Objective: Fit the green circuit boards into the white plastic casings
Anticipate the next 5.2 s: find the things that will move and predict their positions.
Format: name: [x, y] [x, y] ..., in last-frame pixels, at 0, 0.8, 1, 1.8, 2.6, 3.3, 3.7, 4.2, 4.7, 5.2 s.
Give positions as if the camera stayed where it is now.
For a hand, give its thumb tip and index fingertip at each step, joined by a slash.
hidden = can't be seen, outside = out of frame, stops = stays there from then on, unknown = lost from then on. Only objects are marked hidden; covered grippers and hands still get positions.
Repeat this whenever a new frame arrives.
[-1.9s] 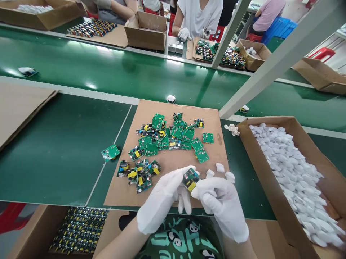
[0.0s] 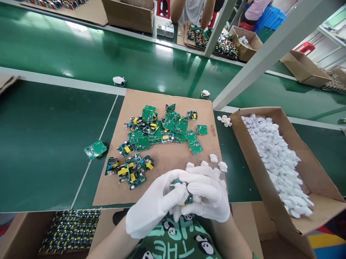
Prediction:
green circuit board: [184, 193] [174, 192] [173, 191] hidden [169, 189] [170, 190] [171, 190] [164, 191] [180, 128] [190, 91]
white plastic casing: [183, 191] [180, 194] [181, 194] [188, 201] [182, 197] [178, 202] [174, 190] [171, 198] [184, 125] [190, 87]
left hand: [190, 186]/[194, 191] [196, 203]/[196, 200] [193, 197]/[198, 195] [199, 193]/[204, 208] [190, 200]/[203, 197] [183, 193]/[196, 200] [196, 191]/[197, 203] [184, 217]/[196, 198] [162, 179]/[164, 157] [147, 167]/[143, 154]
right hand: [182, 212]/[186, 188] [186, 212]/[181, 189] [186, 216]/[179, 188] [193, 218]/[184, 185] [190, 216]/[180, 182] [187, 218]/[185, 185] [181, 212]/[187, 183] [185, 214]/[179, 191] [189, 122]/[179, 117] [193, 112]/[192, 103]

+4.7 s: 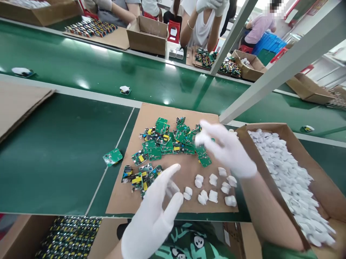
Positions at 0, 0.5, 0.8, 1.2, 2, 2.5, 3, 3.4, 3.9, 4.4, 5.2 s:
green circuit board: [128, 149] [51, 83] stops
white plastic casing: [200, 139] [48, 79] stops
green circuit board: [157, 172] [157, 172] [162, 176] [171, 183] [193, 192] [191, 197] [195, 198] [191, 204] [193, 202] [189, 210] [195, 215]
white plastic casing: [199, 181] [199, 181] [200, 181] [213, 186] [207, 191] [200, 195] [200, 204] [197, 207] [201, 206] [198, 214] [201, 219]
left hand: [178, 190]/[178, 168] [160, 177]/[157, 164] [162, 176]/[163, 170] [179, 178]/[171, 180] [187, 182]/[197, 173] [190, 181]/[195, 177] [208, 203]/[211, 196] [209, 211]/[207, 208] [208, 213]/[211, 206] [211, 216]/[206, 217] [195, 207]/[206, 218]
right hand: [204, 136]/[194, 131] [204, 126]/[203, 117] [202, 183]/[204, 183] [217, 193]/[202, 174] [204, 198]/[206, 194] [203, 199]/[194, 183] [201, 213]/[202, 195] [197, 213]/[196, 203] [205, 224]/[201, 203] [195, 231]/[195, 203] unknown

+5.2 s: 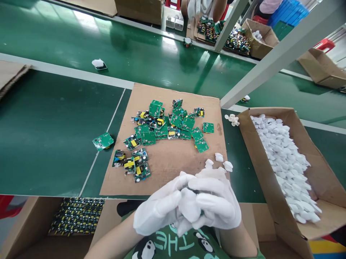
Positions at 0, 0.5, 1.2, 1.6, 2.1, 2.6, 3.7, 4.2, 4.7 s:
green circuit board: [184, 199] [188, 203] hidden hidden hidden hidden [192, 91] stops
white plastic casing: [189, 204] [188, 201] [178, 196] [179, 198] [180, 199] [209, 90] [192, 88] stops
green circuit board: [142, 172] [142, 172] [142, 172] [142, 172] [142, 172] [142, 172] [151, 176] [175, 186] [185, 174]
white plastic casing: hidden hidden hidden hidden hidden [177, 181] [180, 181] [196, 184] [197, 180]

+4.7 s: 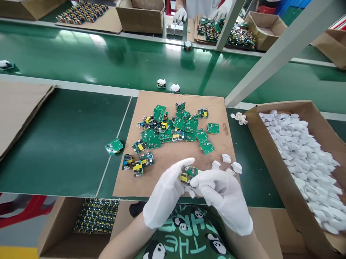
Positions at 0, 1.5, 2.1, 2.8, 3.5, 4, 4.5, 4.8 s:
green circuit board: [189, 176] [189, 177] [186, 187] [189, 187] [184, 189] [182, 193] [188, 192] [178, 197]
white plastic casing: [196, 182] [194, 182] [184, 190] [185, 195] [179, 192] [180, 196] [178, 197] [180, 195]
left hand: [182, 162]/[193, 158] [187, 178]/[196, 167] [195, 185]/[194, 189] [193, 192]/[201, 202] [202, 199]/[197, 198] [199, 209]/[205, 210] [191, 179]/[197, 200] [201, 214]/[198, 204]
right hand: [201, 185]/[199, 184] [192, 187]/[196, 175] [189, 207]/[194, 183] [191, 213]/[195, 200] [189, 209]/[192, 183] [195, 214]/[193, 204] unknown

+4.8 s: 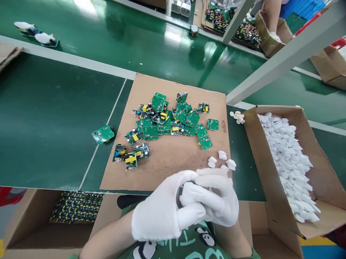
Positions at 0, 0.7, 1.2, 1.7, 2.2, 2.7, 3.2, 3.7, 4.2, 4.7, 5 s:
green circuit board: [182, 196] [203, 121] [213, 81] stops
white plastic casing: [189, 195] [194, 120] [214, 77] stops
green circuit board: [131, 160] [131, 160] [133, 165] [136, 171] [176, 175] [184, 166] [187, 166] [191, 170] [184, 181] [190, 194] [191, 194]
white plastic casing: hidden [199, 181] [199, 181] [204, 183] [210, 179] [198, 173] [196, 168] [203, 174] [188, 193] [188, 195] [191, 197]
left hand: [202, 212]/[200, 201] [161, 166]/[167, 142] [129, 167]/[132, 145] [147, 173]/[137, 158] [179, 157]/[187, 161] [176, 167]/[182, 149] [182, 188]/[181, 156] [165, 178]/[163, 147] [195, 184]/[202, 166] [192, 184]/[201, 192] [196, 195]/[204, 195]
right hand: [190, 212]/[188, 190] [198, 127]/[193, 125] [209, 117]/[208, 104] [203, 183]/[201, 170] [213, 183]/[206, 184] [198, 176]/[192, 163] [196, 173]/[193, 162] [197, 179]/[204, 170] [193, 201]/[195, 187] [193, 215]/[196, 186] [198, 218]/[192, 195]

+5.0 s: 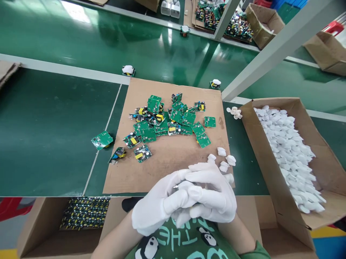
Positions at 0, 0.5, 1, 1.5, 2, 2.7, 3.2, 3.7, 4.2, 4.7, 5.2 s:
green circuit board: [189, 192] [190, 191] [186, 201] [186, 199] [187, 196] [183, 201] [183, 201] [198, 130] [208, 86] stops
white plastic casing: [187, 194] [192, 194] [196, 202] [200, 210] [196, 202] [193, 202] [192, 200] [202, 126] [208, 82] stops
green circuit board: [142, 153] [142, 153] [142, 153] [142, 153] [142, 153] [142, 153] [142, 153] [142, 153] [145, 156] [174, 174] [184, 168]
white plastic casing: [221, 152] [221, 152] [221, 152] [221, 152] [221, 152] [221, 152] [221, 152] [221, 152] [223, 153] [225, 155] [214, 161]
left hand: [192, 192]/[202, 192] [211, 205]/[207, 211] [202, 215]/[214, 206] [207, 198]/[207, 219] [213, 197]/[208, 214] [217, 220]/[205, 221] [185, 176]/[208, 175] [136, 163]/[128, 142] [143, 162]/[147, 153] [181, 179]/[179, 160] [186, 163]/[184, 154]
right hand: [195, 214]/[188, 193] [191, 199]/[191, 187] [196, 211]/[191, 196] [202, 222]/[201, 205] unknown

